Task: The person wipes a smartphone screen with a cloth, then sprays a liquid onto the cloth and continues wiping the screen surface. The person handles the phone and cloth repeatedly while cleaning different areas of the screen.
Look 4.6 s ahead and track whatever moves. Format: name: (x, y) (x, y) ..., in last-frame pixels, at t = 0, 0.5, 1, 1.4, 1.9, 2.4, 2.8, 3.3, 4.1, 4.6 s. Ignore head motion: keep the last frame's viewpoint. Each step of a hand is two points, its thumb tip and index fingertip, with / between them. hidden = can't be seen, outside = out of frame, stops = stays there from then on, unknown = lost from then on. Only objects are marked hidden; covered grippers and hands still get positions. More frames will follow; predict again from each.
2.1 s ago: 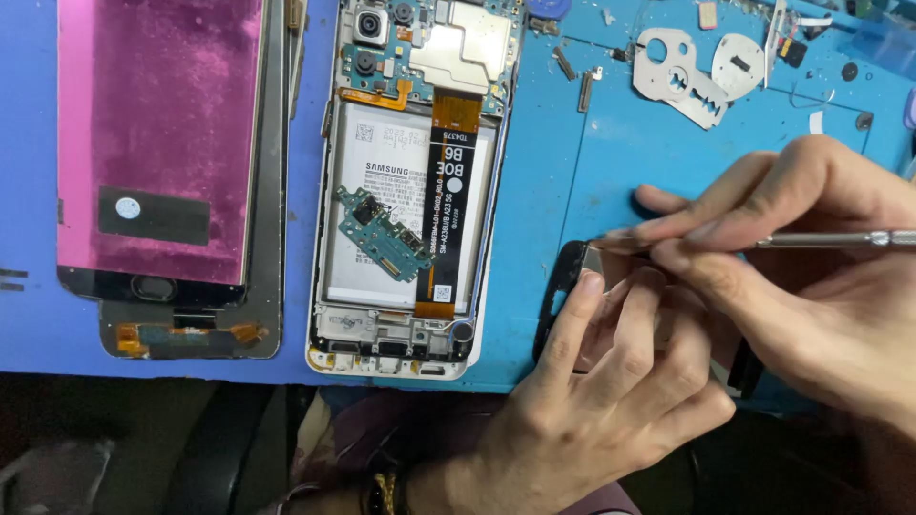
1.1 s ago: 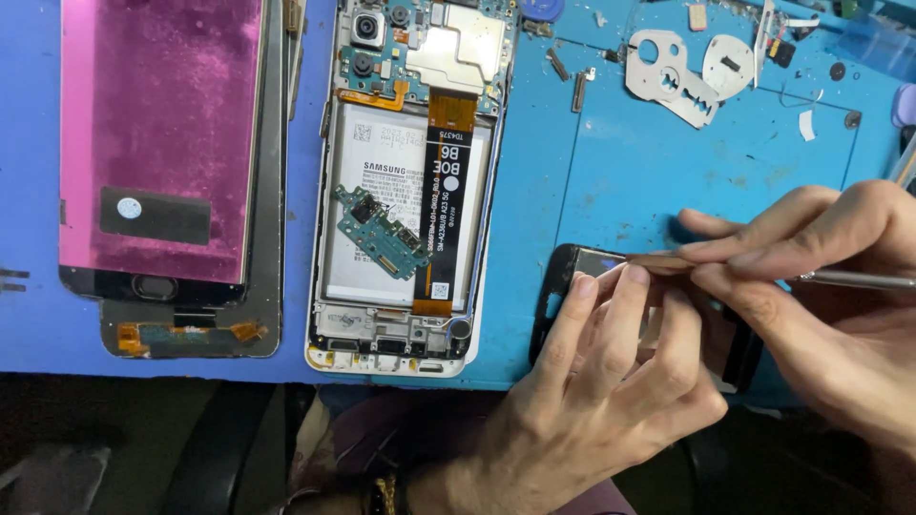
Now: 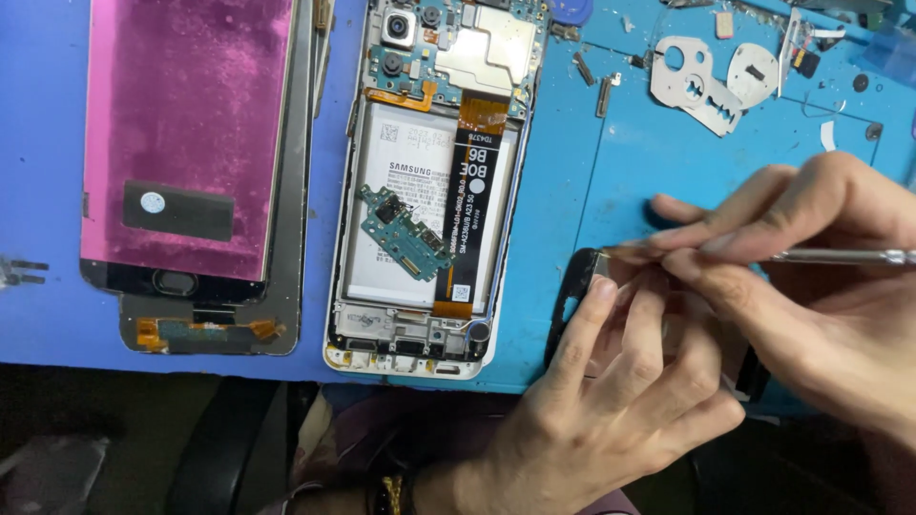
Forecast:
black phone screen panel with tape label: (658, 325) (680, 322) (700, 310) (714, 371) (769, 354) stops
metal spatula pry tool: (804, 256) outside outside outside stops
frayed grey cloth: hidden (870, 351) (870, 351) (870, 351) (907, 382) (901, 408) (838, 401) outside (858, 445) (799, 475)
left hand: (675, 323)/(710, 335) (631, 297)/(696, 335) (646, 323)/(720, 297) (746, 428)/(715, 291) (803, 482)/(895, 441) outside (867, 487)/outside outside (898, 496)/outside outside
right hand: (685, 266)/(743, 258) (898, 230)/(862, 213) outside (898, 396)/outside (879, 400)/outside (897, 422)/outside (832, 417)/(883, 351) (901, 500)/outside (818, 466)/outside (806, 468)/(854, 449)

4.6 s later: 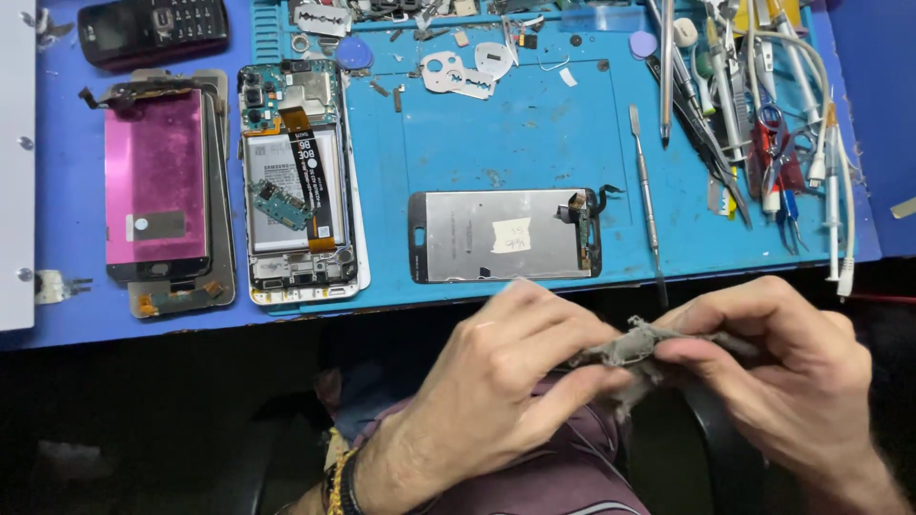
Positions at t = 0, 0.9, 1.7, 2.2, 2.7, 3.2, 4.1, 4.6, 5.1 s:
black phone screen panel with tape label: (504, 236) (495, 257) (526, 212) (488, 231) (489, 226) (498, 233) (462, 219) (413, 178) (448, 201)
frayed grey cloth: (644, 352) (721, 207) (620, 246) (638, 200) (613, 255) (615, 263) (600, 287) (570, 393) (598, 303)
left hand: (614, 380)/(616, 351) (515, 300)/(461, 196) (538, 225)/(541, 181) (522, 201)/(488, 132) (525, 200)/(483, 146) (536, 208)/(511, 152) (489, 179)/(474, 143) (421, 125)/(404, 91) (475, 155)/(457, 122)
right hand: (668, 354)/(693, 326) (623, 244)/(647, 205) (603, 205)/(643, 191) (650, 202)/(673, 166) (607, 270)/(597, 244) (600, 268)/(601, 263) (570, 286)/(583, 290) (570, 414)/(578, 406) (588, 296)/(595, 294)

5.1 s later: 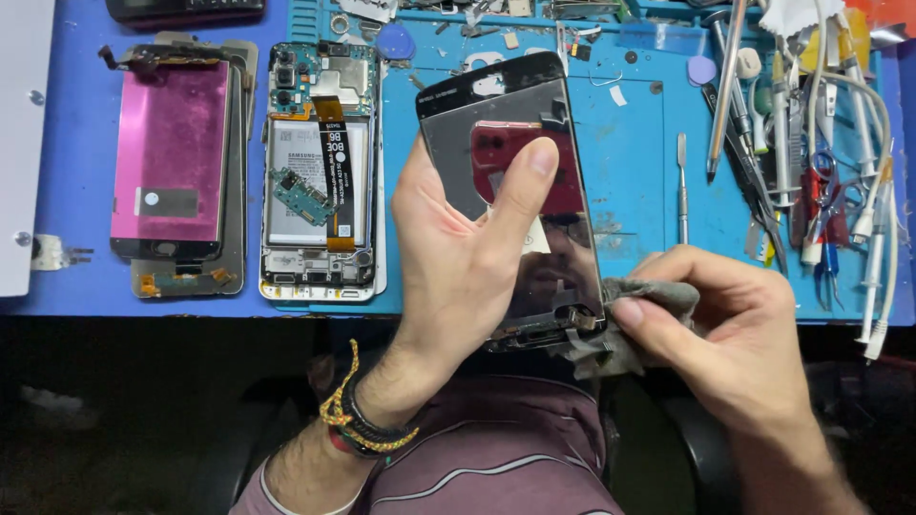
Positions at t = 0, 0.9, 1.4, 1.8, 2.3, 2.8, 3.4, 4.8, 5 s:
black phone screen panel with tape label: (512, 205) (510, 207) (527, 224) (521, 238) (484, 195) (486, 182) (562, 286) (588, 295) (571, 318)
frayed grey cloth: (633, 322) (626, 304) (620, 312) (615, 306) (595, 333) (620, 284) (677, 249) (677, 275) (671, 326)
left hand: (547, 159)/(532, 121) (543, 169)/(521, 126) (566, 188)/(542, 145) (556, 200)/(538, 165) (512, 149)/(496, 111) (511, 133)/(493, 94) (595, 266)/(582, 226) (625, 286)/(633, 219) (580, 341)/(616, 270)
right hand: (623, 313)/(631, 312) (641, 302)/(648, 257) (617, 307)/(627, 313) (607, 295)/(618, 303) (603, 327)/(622, 331) (656, 273)/(630, 249) (734, 218)/(730, 194) (674, 220)/(650, 215) (658, 290)/(655, 304)

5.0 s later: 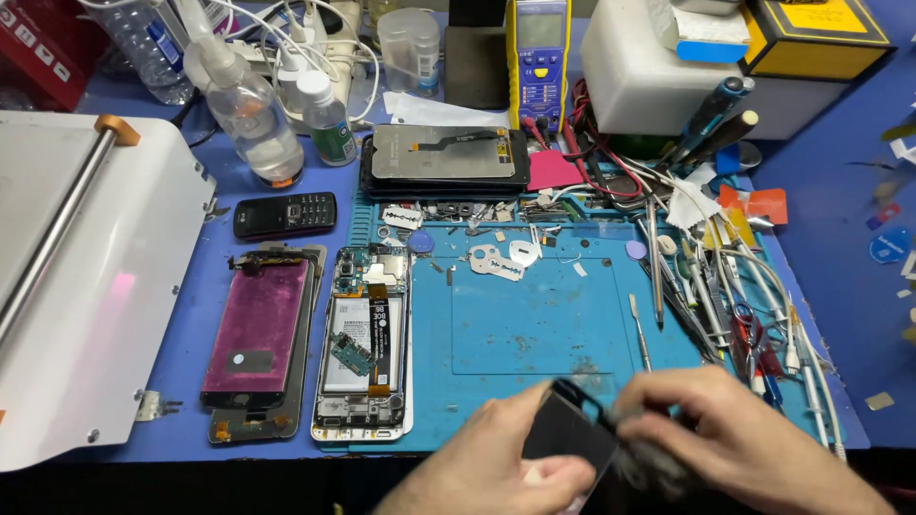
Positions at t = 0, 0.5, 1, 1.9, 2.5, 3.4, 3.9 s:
black phone screen panel with tape label: (558, 455) (588, 323) (499, 346) (502, 354) (522, 382) (550, 407) (555, 414)
frayed grey cloth: (647, 461) (678, 415) (626, 445) (595, 451) (592, 404) (617, 401) (624, 380)
left hand: (568, 474)/(588, 412) (365, 316)/(491, 262) (527, 349)/(513, 326) (531, 354)/(514, 326) (550, 383)/(537, 348) (574, 409)/(575, 371) (583, 415)/(578, 378)
right hand: (630, 429)/(631, 442) (704, 356)/(695, 345) (641, 412)/(648, 378) (593, 435)/(592, 426) (592, 380)/(598, 375) (625, 373)/(631, 360) (630, 346)/(635, 340)

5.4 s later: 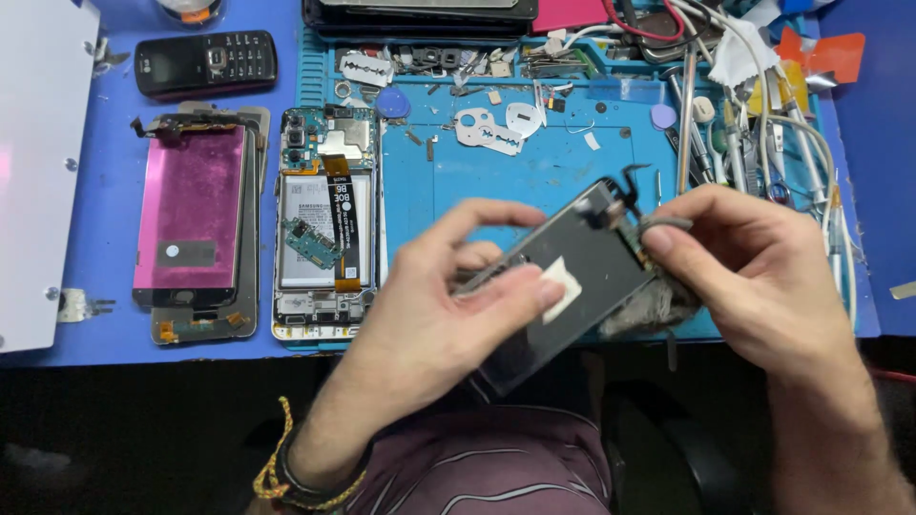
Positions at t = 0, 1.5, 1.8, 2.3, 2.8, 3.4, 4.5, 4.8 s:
black phone screen panel with tape label: (551, 286) (477, 204) (482, 240) (484, 226) (455, 221) (454, 227) (477, 233) (454, 209)
frayed grey cloth: (655, 293) (603, 281) (609, 312) (612, 335) (603, 344) (590, 284) (578, 312) (596, 303)
left hand: (550, 301)/(544, 227) (531, 230)/(546, 241) (550, 257)/(555, 245) (555, 246)/(564, 270) (531, 241)/(546, 246) (544, 255)/(549, 242) (554, 259)/(566, 293) (543, 233)/(538, 322)
right hand: (655, 245)/(648, 234) (624, 254)/(608, 229) (622, 242)/(599, 257) (601, 294)/(605, 302) (592, 306)/(593, 315) (617, 266)/(604, 249) (586, 283)/(572, 282) (626, 270)/(589, 262)

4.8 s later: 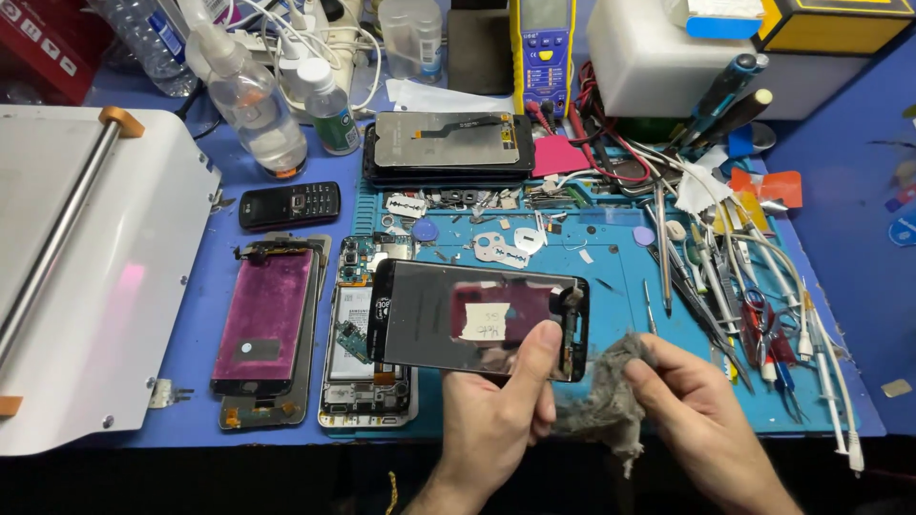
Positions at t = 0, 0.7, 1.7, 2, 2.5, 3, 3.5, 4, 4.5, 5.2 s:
black phone screen panel with tape label: (479, 319) (498, 369) (476, 309) (485, 321) (506, 358) (499, 345) (502, 331) (514, 292) (488, 285) (528, 332)
frayed grey cloth: (608, 401) (604, 384) (632, 395) (613, 372) (631, 353) (620, 360) (618, 365) (608, 388) (595, 369) (641, 360)
left hand: (550, 337)/(552, 415) (585, 367)/(584, 362) (537, 330)/(547, 367) (557, 344)/(566, 374) (584, 376)/(591, 371) (576, 368)/(579, 354) (572, 363)/(576, 358) (552, 333)/(569, 367) (534, 319)/(549, 352) (576, 368)/(577, 356)
right hand: (631, 370)/(599, 363) (603, 360)/(600, 365) (645, 358)/(632, 368) (620, 362)/(606, 350) (630, 335)/(624, 333) (616, 350)/(616, 353) (621, 350)/(612, 340) (620, 359)/(611, 353) (617, 347)/(587, 325) (649, 324)/(634, 311)

